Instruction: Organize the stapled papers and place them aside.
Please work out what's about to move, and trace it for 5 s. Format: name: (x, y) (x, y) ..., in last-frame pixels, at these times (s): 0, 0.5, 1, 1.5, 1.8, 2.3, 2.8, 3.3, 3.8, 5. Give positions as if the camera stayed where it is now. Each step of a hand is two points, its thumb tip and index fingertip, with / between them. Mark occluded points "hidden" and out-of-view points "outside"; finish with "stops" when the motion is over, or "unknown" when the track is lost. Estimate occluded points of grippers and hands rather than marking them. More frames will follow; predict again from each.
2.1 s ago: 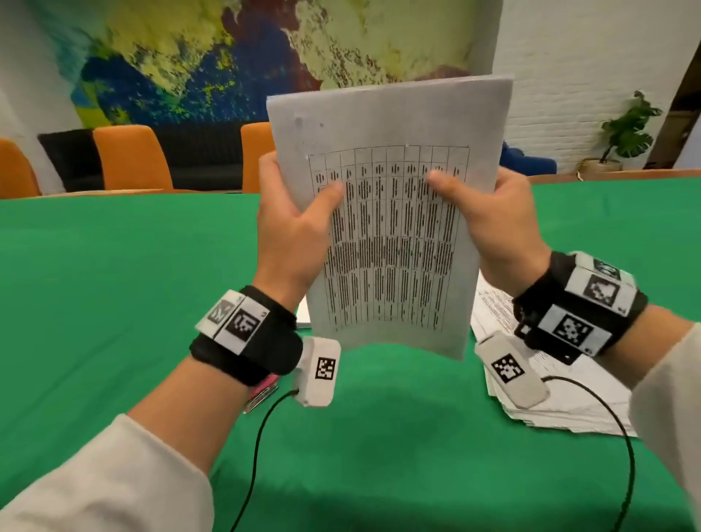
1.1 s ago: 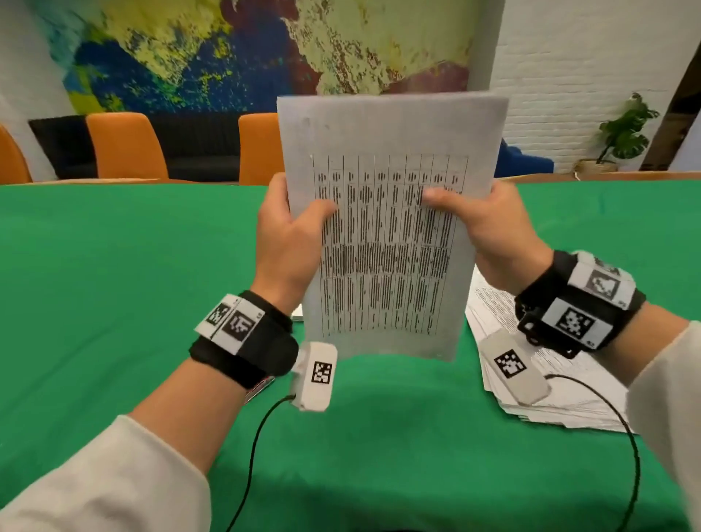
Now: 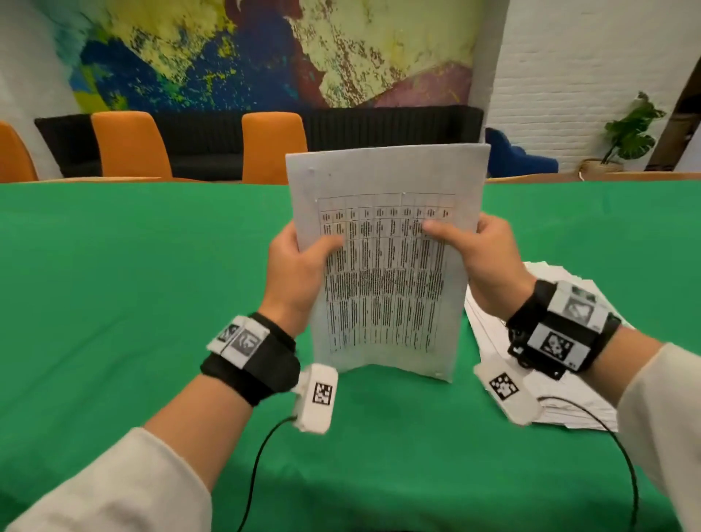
set of printed sheets: (387, 263) (383, 260) (389, 250) (389, 312) (404, 355) (407, 368) (405, 370) stops
pink stapler: (263, 372) (263, 372) (263, 372) (263, 372) (263, 372) (264, 367) (213, 186) (340, 199) (351, 224) (333, 257)
left hand: (340, 236)/(337, 222) (335, 262)/(336, 250) (338, 275)/(340, 260) (351, 321)/(358, 316) (296, 325)/(295, 334) (267, 377)/(250, 369) (204, 168)/(207, 175) (350, 168)/(332, 175) (362, 218)/(347, 222) (343, 239)/(337, 251)
right hand: (427, 226)/(426, 213) (420, 245)/(419, 231) (421, 256)/(424, 246) (422, 305)/(414, 296) (435, 357)/(424, 346) (437, 364)/(427, 355) stops

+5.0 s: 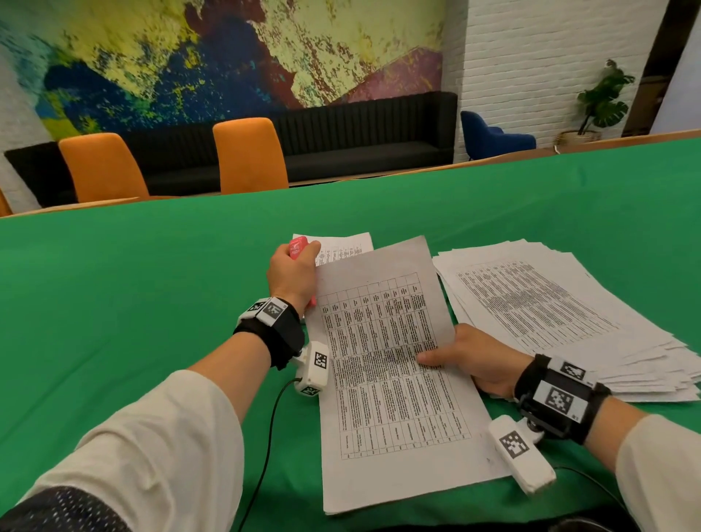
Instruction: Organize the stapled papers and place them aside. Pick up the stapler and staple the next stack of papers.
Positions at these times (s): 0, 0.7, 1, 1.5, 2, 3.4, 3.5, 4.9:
set of printed sheets: (389, 371) (399, 328) (376, 239) (325, 254) (325, 272) stops
pink stapler: (301, 261) (264, 376) (264, 376) (264, 376) (264, 376) (268, 379) (287, 386) (275, 339)
set of printed sheets: (537, 305) (537, 305) (537, 305) (537, 305) (537, 305) (502, 325) (489, 362) (442, 394)
left hand: (315, 240)/(310, 253) (313, 337)/(312, 321) (321, 292)/(324, 273) (293, 281)/(286, 277) (303, 312)/(298, 282) (292, 371)/(282, 357) (304, 389)/(308, 376) (265, 348)/(286, 300)
right hand: (420, 358)/(411, 349) (432, 326)/(421, 317) (409, 242)/(398, 234) (368, 273)/(374, 272) (360, 297)/(361, 281) (463, 333)/(476, 301) (460, 366)/(457, 322) (425, 325)/(418, 312)

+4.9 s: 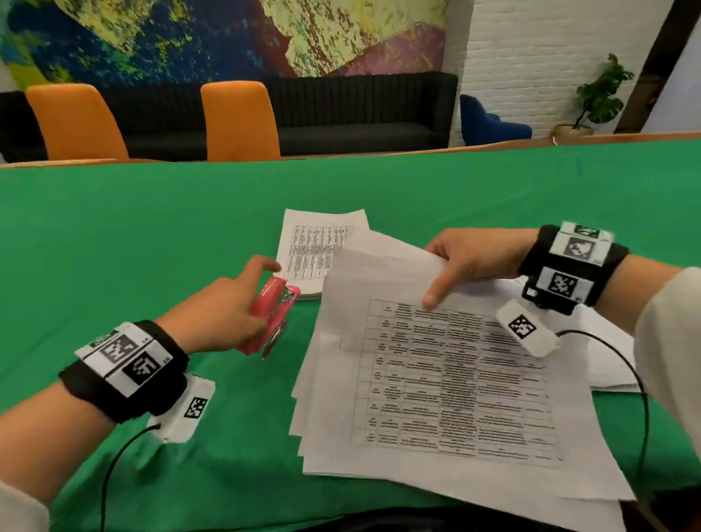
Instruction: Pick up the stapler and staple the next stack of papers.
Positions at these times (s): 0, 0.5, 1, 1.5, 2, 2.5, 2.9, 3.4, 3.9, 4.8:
pink stapler: (269, 315) (271, 295) (312, 332) (347, 353) (307, 333) (343, 346) (336, 341) (313, 334) (310, 312) (245, 328)
set of printed sheets: (455, 378) (413, 403) (415, 414) (411, 420) stops
left hand: (257, 323)/(281, 274) (264, 305)/(271, 289) (302, 342)/(305, 326) (333, 352)/(344, 344) (297, 341)/(296, 326) (328, 348)/(333, 341) (327, 344)/(327, 332) (306, 344)/(295, 335) (320, 328)/(298, 310) (288, 366)/(278, 371)
right hand: (428, 307)/(419, 294) (372, 321)/(375, 308) (371, 400)/(364, 344) (393, 409)/(374, 320) (394, 407)/(374, 319) (401, 407)/(372, 318) (401, 408)/(372, 320) (401, 410)/(370, 322) (401, 409)/(370, 320) (295, 374)/(307, 372)

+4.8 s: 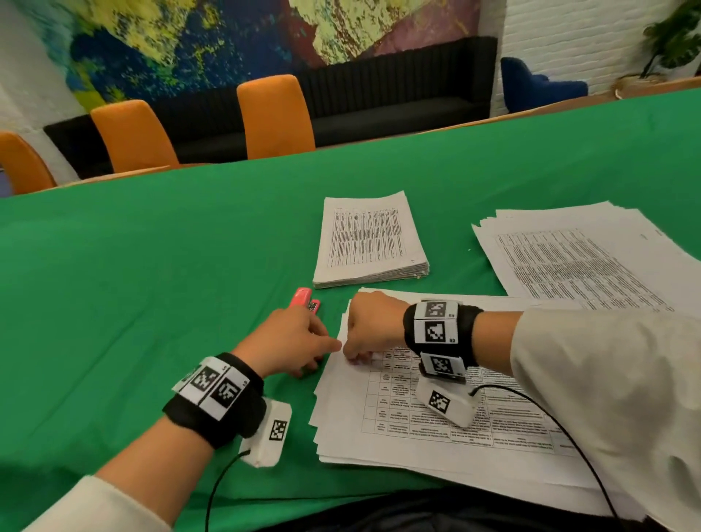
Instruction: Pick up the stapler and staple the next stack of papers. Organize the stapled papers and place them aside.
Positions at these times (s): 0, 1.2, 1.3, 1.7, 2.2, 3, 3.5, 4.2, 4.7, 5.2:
set of printed sheets: (466, 400) (468, 397) (466, 395) (464, 395) (466, 395) (464, 396) (463, 398) (448, 387) (432, 381) (457, 388)
left hand: (340, 347)/(330, 352) (345, 358)/(333, 354) (344, 357)/(332, 353) (349, 359)/(336, 359) (353, 357)/(341, 363) (349, 356)/(347, 364) (350, 350)/(347, 359) (351, 351)/(354, 359) (331, 352)/(321, 351) (361, 364)/(359, 366)
right hand: (346, 355)/(358, 352) (363, 353)/(364, 354) (364, 354)/(365, 354) (357, 344)/(360, 349) (359, 344)/(361, 353) (352, 348)/(359, 351) (351, 362)/(353, 361) outside outside outside

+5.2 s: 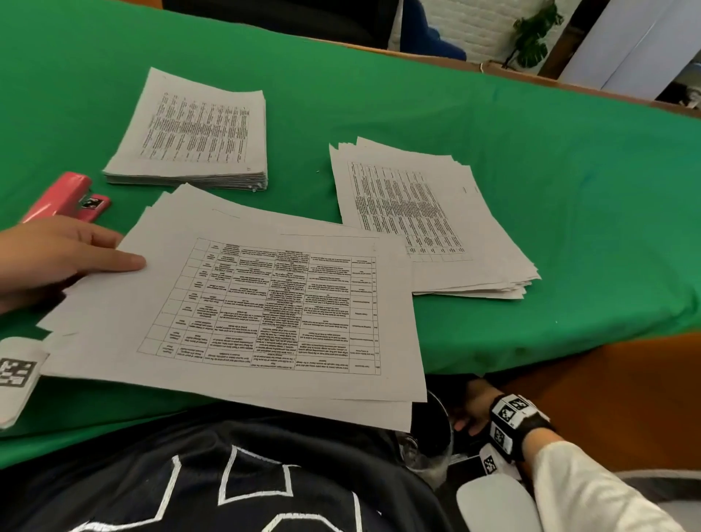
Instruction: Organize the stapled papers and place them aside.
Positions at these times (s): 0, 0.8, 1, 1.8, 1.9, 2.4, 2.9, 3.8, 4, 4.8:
set of printed sheets: (261, 305) (258, 240) (243, 160) (160, 75) (184, 161) (195, 164) (199, 153) (184, 82) outside outside
left hand: (152, 278)/(151, 281) (86, 177)/(107, 169) (19, 101)/(30, 73) outside outside outside (8, 104)/outside outside outside outside
right hand: (454, 411)/(455, 420) (397, 203)/(406, 161) (366, 134)/(361, 105) (331, 30)/outside (319, 87)/(328, 34) (328, 106)/(329, 77) (314, 127)/(322, 113) (245, 52)/outside outside (282, 4)/outside

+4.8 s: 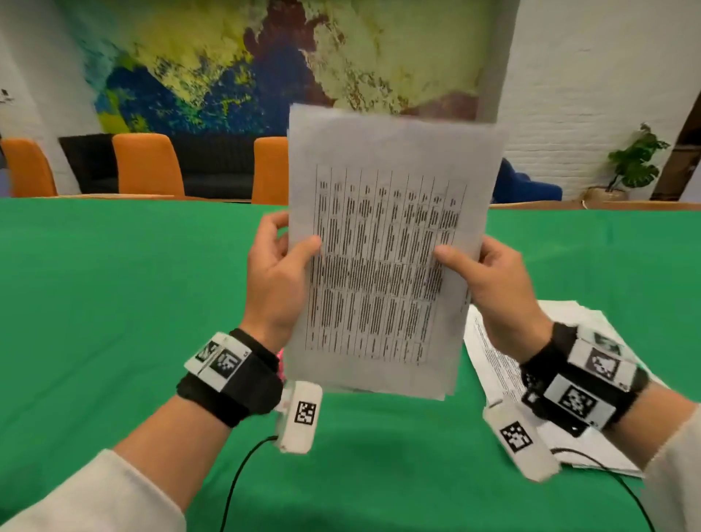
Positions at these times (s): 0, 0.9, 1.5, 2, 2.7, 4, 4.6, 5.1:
set of printed sheets: (383, 255) (382, 252) (384, 274) (386, 260) (377, 281) (376, 282) (396, 387) (398, 395)
left hand: (310, 244)/(305, 226) (315, 230)/(315, 202) (320, 261)/(322, 237) (327, 232)/(324, 204) (321, 251)/(327, 231) (325, 287)/(331, 272) (290, 318)/(282, 311) (277, 361)/(266, 351)
right hand: (442, 251)/(438, 235) (429, 224)/(428, 207) (429, 254)/(428, 242) (431, 215)/(435, 203) (420, 237)/(417, 228) (413, 261)/(410, 247) (421, 348)/(415, 348) (423, 360)/(415, 358)

